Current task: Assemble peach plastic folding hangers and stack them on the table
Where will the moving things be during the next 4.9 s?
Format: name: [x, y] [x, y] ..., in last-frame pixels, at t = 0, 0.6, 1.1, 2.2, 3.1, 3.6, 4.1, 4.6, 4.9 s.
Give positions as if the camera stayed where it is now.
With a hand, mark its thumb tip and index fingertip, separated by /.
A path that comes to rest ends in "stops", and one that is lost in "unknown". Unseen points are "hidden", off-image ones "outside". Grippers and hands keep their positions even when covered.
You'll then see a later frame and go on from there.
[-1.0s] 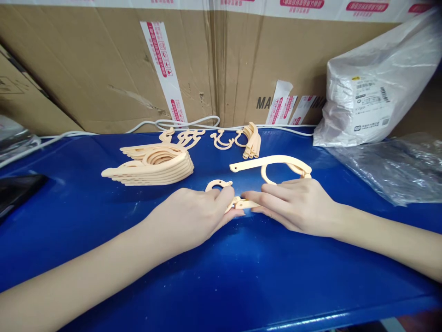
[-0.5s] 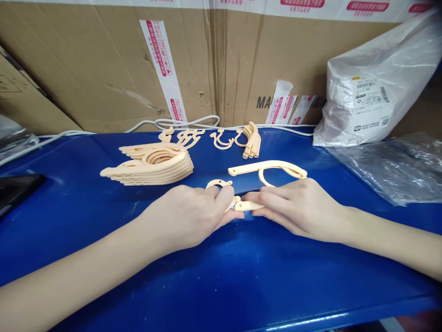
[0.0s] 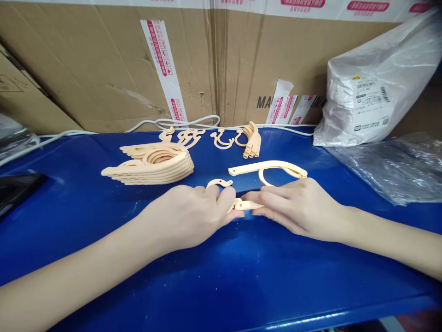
peach folding hanger body: [278, 184] [276, 183] [272, 185] [270, 192] [267, 182] [265, 180] [263, 182] [261, 186] [257, 190]
peach hanger hook: [220, 185] [222, 184] [216, 186] [209, 190] [239, 192] [243, 188] [239, 196] [238, 197] [236, 199]
left hand: [241, 212]/[217, 209] [238, 206]/[220, 212] [243, 212]/[226, 219] [221, 243]/[221, 244] [235, 220]/[231, 214] [228, 205]/[234, 194] [222, 202]/[233, 193] [222, 204]/[236, 197] [223, 206]/[234, 199]
right hand: [256, 211]/[246, 201] [259, 208]/[244, 199] [254, 218]/[242, 206] [267, 171]/[253, 166] [273, 166]/[264, 164] [271, 170]/[262, 169] [269, 173]/[260, 173] [269, 179]/[259, 181] [265, 186]/[256, 187]

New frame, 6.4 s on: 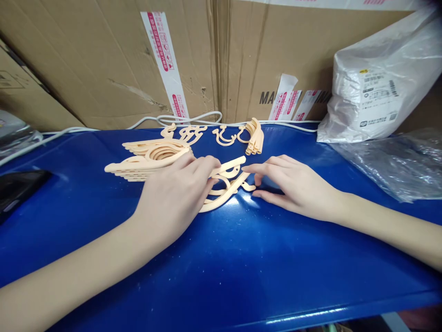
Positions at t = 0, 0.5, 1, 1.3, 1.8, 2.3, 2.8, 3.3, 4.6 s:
peach folding hanger body: [220, 186] [226, 187] [216, 190] [215, 189] [218, 192] [219, 194] [217, 194] [220, 194] [230, 185]
peach hanger hook: [246, 185] [258, 179] [257, 176] [255, 174] [245, 180] [286, 192] [279, 183] [271, 174] [267, 182]
left hand: [214, 176]/[215, 170] [218, 177]/[222, 178] [209, 179]/[218, 181] [210, 180]/[217, 178] [203, 176]/[211, 178] [202, 177]/[209, 182] [204, 180]/[212, 178] [242, 218]/[233, 201] [238, 198]/[234, 196]
right hand: [256, 193]/[243, 173] [265, 182]/[261, 177] [280, 170]/[272, 175] [262, 195]/[244, 183] [259, 206]/[244, 189] [266, 178]/[271, 181] [276, 183]/[259, 189] [261, 183]/[267, 178] [260, 190]/[270, 198]

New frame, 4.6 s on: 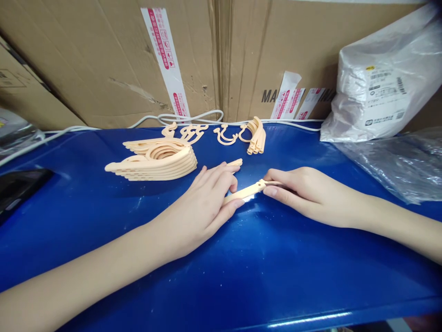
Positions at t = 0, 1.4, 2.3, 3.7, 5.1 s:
peach folding hanger body: [231, 186] [233, 188] [235, 190] [228, 198] [218, 212]
peach hanger hook: [271, 183] hidden hidden [268, 210] [246, 218]
left hand: [241, 200]/[236, 198] [240, 202]/[237, 204] [241, 207]/[238, 211] [233, 191]/[234, 192] [220, 186]/[224, 175]
right hand: [263, 191]/[273, 199] [264, 195]/[274, 193] [264, 199]/[273, 193] [268, 223]/[270, 212] [252, 247]/[240, 215]

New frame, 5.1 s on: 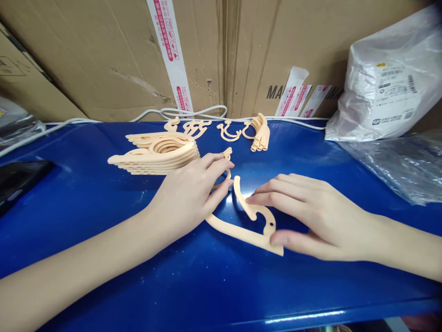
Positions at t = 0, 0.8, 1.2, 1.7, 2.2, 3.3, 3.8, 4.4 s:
peach folding hanger body: [227, 205] [227, 207] [236, 197] [239, 198] [259, 189] [255, 178] stops
peach hanger hook: [257, 211] [259, 202] [259, 198] [248, 199] [241, 188] stops
left hand: [229, 179]/[232, 168] [231, 187]/[237, 177] [240, 194]/[244, 181] [225, 187]/[251, 179] [243, 194]/[259, 172] [258, 213]/[251, 150] [256, 216]/[250, 151] [244, 192]/[254, 155]
right hand: [265, 241]/[250, 209] [266, 247]/[241, 233] [267, 212]/[252, 206] [271, 195]/[254, 194] [272, 177]/[264, 177] [277, 178]/[281, 187] [277, 179]/[282, 189] [276, 182]/[285, 193]

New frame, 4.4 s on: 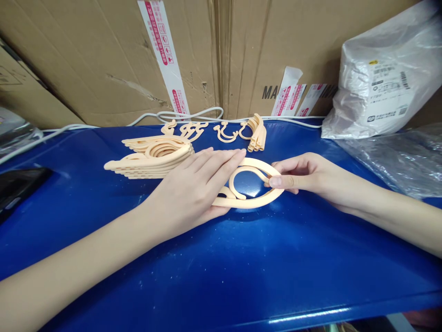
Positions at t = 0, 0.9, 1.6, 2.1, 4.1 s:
peach folding hanger body: [245, 184] [245, 186] [145, 118] [145, 140] hidden
peach hanger hook: [230, 192] [229, 194] [133, 128] [130, 147] hidden
left hand: [236, 196]/[244, 158] [243, 209]/[247, 161] [141, 121]/[138, 87] [144, 139]/[148, 112] unknown
right hand: [265, 185]/[275, 195] [266, 187]/[267, 194] [267, 177]/[263, 181] [269, 176]/[265, 182] [271, 177]/[266, 183]

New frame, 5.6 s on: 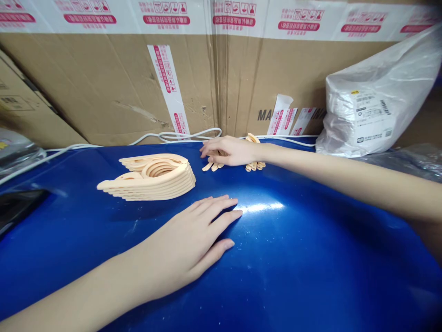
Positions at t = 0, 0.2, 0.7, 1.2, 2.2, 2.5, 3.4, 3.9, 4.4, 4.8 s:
pair of peach hanger arms: [261, 162] [261, 162] [258, 153] [262, 153] [272, 156] [289, 140] [240, 219] [238, 228] [236, 222] [237, 219]
left hand: [233, 242]/[245, 216] [233, 243]/[245, 217] [227, 251]/[241, 222] [227, 254]/[239, 224] [224, 255]/[237, 226] [226, 256]/[239, 227] [216, 228]/[220, 225] [217, 232]/[225, 219] [216, 226]/[226, 217] [221, 234]/[232, 215]
right hand: [209, 159]/[202, 159] [231, 122]/[225, 123] [251, 146]/[264, 148] [256, 150]/[260, 141] [263, 154]/[263, 148] [279, 133]/[282, 135] [250, 233]/[251, 229] [246, 243]/[244, 230] [249, 225]/[245, 220] [248, 226]/[244, 219]

